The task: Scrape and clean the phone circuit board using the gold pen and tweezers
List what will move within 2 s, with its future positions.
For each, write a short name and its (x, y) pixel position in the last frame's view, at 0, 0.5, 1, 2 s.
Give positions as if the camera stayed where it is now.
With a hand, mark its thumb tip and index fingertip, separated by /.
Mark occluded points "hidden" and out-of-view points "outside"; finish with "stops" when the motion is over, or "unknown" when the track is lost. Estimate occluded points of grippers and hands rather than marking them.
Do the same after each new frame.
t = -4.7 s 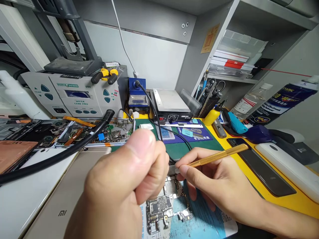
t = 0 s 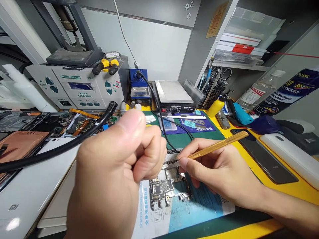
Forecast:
right hand: (175, 162)/(183, 166) (171, 166)/(181, 165) stops

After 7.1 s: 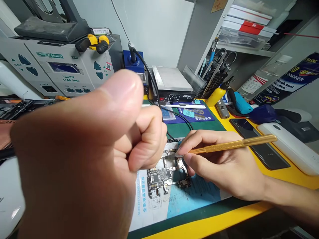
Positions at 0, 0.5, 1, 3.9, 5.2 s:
gold pen-shaped scraper knife: (224, 146) (226, 146) (246, 123) (191, 115) (191, 116)
right hand: (184, 158)/(182, 161) (185, 158)/(181, 161) (202, 130)/(201, 132) (198, 118)/(196, 111) (226, 40)/(226, 42)

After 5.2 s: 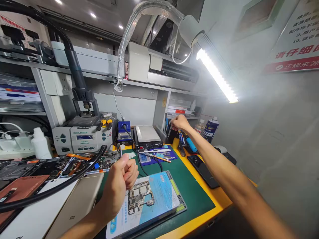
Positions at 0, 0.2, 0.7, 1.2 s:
silver metal tweezers: (170, 127) (170, 132) (168, 146) (171, 144)

